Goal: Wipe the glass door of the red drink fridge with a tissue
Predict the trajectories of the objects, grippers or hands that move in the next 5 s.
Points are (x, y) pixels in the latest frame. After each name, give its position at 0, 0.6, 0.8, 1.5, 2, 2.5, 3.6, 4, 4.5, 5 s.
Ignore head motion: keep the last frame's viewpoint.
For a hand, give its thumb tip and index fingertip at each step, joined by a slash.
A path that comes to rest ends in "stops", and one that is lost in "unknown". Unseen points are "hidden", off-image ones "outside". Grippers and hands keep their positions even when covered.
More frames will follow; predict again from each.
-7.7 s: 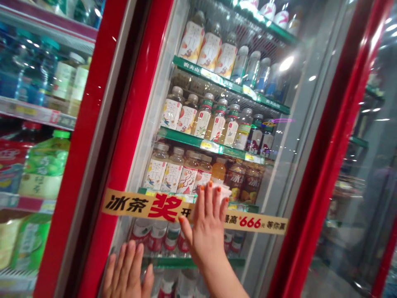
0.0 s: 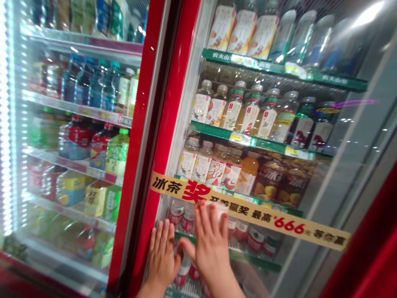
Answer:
white tissue: (215, 210) (201, 208) (220, 188) (284, 217) (327, 209) (361, 188) (382, 136) (340, 116) (296, 85) outside
left hand: (178, 241)/(172, 226) (178, 244)/(172, 227) (178, 245)/(173, 228) (179, 232)/(181, 220) (203, 195)/(208, 174) (202, 196)/(205, 172) (215, 144)/(231, 118) (221, 117)/(242, 87) (215, 113)/(211, 71) (219, 116)/(207, 66)
right hand: (189, 238)/(201, 211) (170, 232)/(182, 201) (177, 208)/(202, 184) (237, 222)/(271, 210) (274, 219)/(313, 206) (292, 197)/(325, 175) (307, 153)/(341, 120) (299, 148)/(306, 110) (254, 121)/(265, 83) (243, 21)/outside

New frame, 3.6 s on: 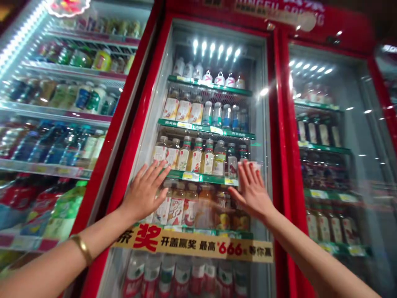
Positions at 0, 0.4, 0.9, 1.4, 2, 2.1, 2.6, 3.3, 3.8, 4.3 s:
white tissue: (252, 169) (229, 161) (204, 146) (197, 99) (259, 155) (235, 166) (224, 260) outside (245, 278) (243, 258)
left hand: (164, 187)/(170, 168) (167, 166)/(174, 149) (163, 164)/(154, 142) (162, 167)/(147, 143) (169, 170)/(169, 149) (168, 170)/(170, 149) (154, 254)/(152, 231) outside/(138, 274) stops
right hand: (226, 183)/(236, 161) (214, 182)/(217, 157) (187, 168)/(191, 144) (172, 116)/(177, 103) (232, 157)/(248, 147) (210, 185)/(223, 166) (202, 284)/(215, 257) outside (220, 290)/(246, 278) (216, 269)/(241, 255)

